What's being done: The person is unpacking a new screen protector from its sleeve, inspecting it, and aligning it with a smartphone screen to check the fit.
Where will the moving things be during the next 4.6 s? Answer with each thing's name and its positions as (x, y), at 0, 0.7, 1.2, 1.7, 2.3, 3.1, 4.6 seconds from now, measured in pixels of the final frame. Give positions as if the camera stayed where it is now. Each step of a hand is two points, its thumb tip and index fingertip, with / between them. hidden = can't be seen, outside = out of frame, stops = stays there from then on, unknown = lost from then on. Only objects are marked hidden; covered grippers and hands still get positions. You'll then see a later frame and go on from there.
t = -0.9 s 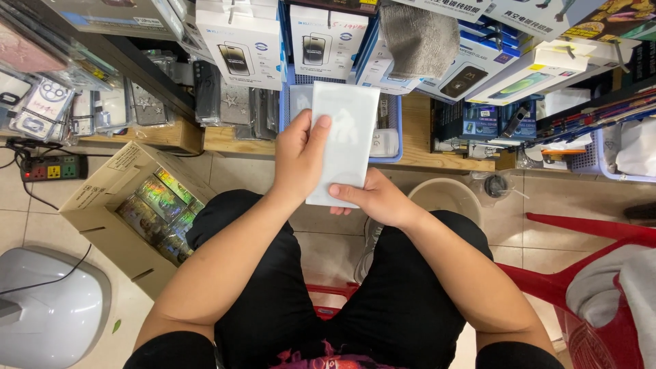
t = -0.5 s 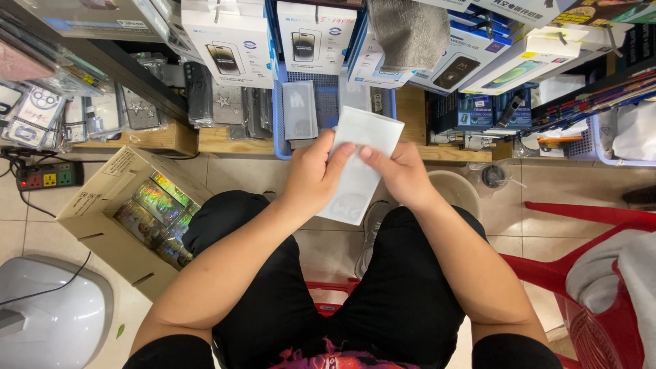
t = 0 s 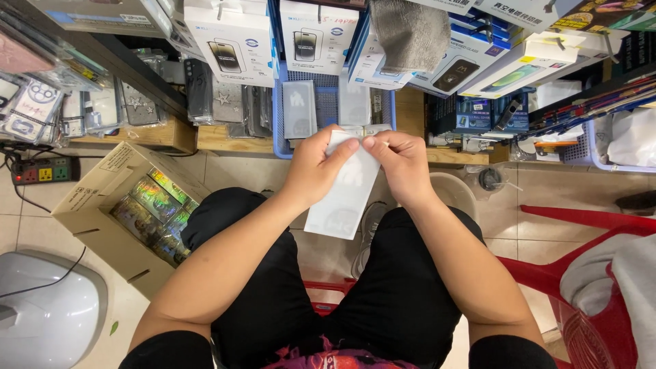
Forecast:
screen protector in white sleeve: (345, 184) (288, 140) (287, 98) (287, 81) (297, 87) stops
screen protector in white sleeve: (354, 103) (354, 103) (354, 103) (354, 103) (354, 94) (340, 119) (324, 128)
left hand: (359, 138)/(350, 153) (239, 68)/(253, 65) (385, 204)/(386, 185) (384, 204)/(382, 190) (406, 207)/(417, 179) (403, 260)/(460, 256) (318, 82)/(359, 75)
right hand: (368, 138)/(368, 153) (320, 165)/(319, 178) (308, 122)/(310, 125) (302, 122)/(311, 114) (342, 107)/(370, 90) (342, 116)/(351, 115) (313, 178)/(314, 185)

